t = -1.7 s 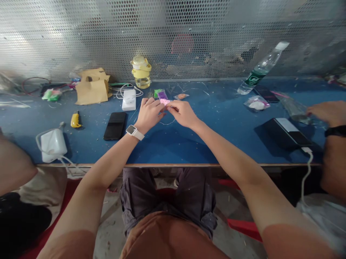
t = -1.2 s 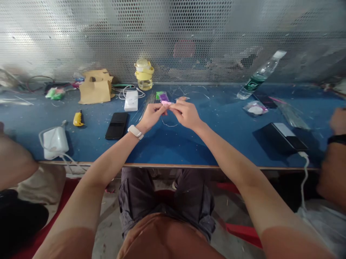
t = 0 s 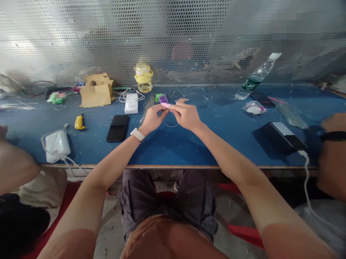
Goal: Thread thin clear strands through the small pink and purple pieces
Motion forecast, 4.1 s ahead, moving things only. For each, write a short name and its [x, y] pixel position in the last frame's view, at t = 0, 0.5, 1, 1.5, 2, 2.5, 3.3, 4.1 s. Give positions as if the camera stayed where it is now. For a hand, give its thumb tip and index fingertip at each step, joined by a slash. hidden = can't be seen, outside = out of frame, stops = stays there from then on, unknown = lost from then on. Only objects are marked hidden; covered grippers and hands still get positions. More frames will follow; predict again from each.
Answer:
left hand: [167, 111]/[170, 112] [167, 116]/[170, 116] [167, 115]/[167, 115] [170, 104]/[166, 115] [164, 108]/[166, 105] [166, 108]/[170, 106] [169, 114]/[169, 107] [168, 107]/[163, 113]

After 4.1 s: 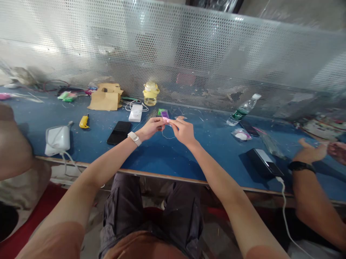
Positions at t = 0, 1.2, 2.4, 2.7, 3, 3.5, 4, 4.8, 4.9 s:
left hand: [169, 121]/[163, 126] [165, 121]/[167, 121] [168, 126]/[165, 126] [170, 120]/[164, 127] [168, 122]/[167, 122] [165, 120]/[167, 119] [165, 118]/[165, 118] [167, 126]/[168, 128] [167, 127]/[167, 128]

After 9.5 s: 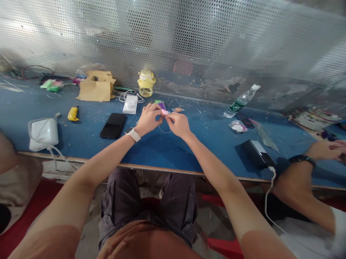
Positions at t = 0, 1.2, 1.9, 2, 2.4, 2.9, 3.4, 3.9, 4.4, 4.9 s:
left hand: [160, 118]/[162, 118] [166, 118]/[163, 120] [165, 112]/[162, 111] [164, 112]/[164, 112] [164, 112]/[165, 114] [165, 114]/[166, 115] [164, 119]/[165, 120] [163, 119]/[164, 120] [164, 123]/[163, 125] [162, 122]/[163, 120]

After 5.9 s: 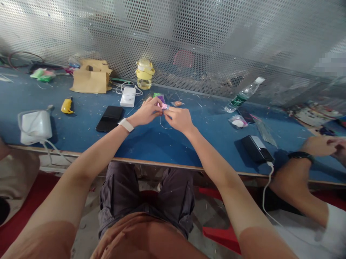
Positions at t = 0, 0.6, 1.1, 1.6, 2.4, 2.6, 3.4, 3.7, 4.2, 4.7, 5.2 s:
left hand: [161, 114]/[161, 116] [160, 108]/[162, 111] [162, 114]/[162, 117] [163, 122]/[163, 121] [160, 110]/[162, 111] [161, 109]/[163, 111] [164, 109]/[165, 110] [167, 109]/[165, 111] [169, 110]/[166, 111] [164, 115]/[163, 117] [166, 112]/[163, 111]

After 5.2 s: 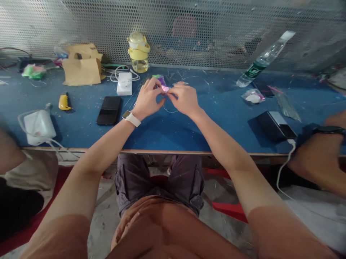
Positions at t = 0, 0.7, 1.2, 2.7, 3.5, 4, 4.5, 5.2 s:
right hand: [165, 92]/[165, 96] [165, 94]/[167, 98] [168, 98]/[166, 100] [170, 100]/[167, 101] [169, 100]/[167, 101] [168, 99]/[167, 101] [170, 98]/[167, 100] [169, 95]/[167, 98]

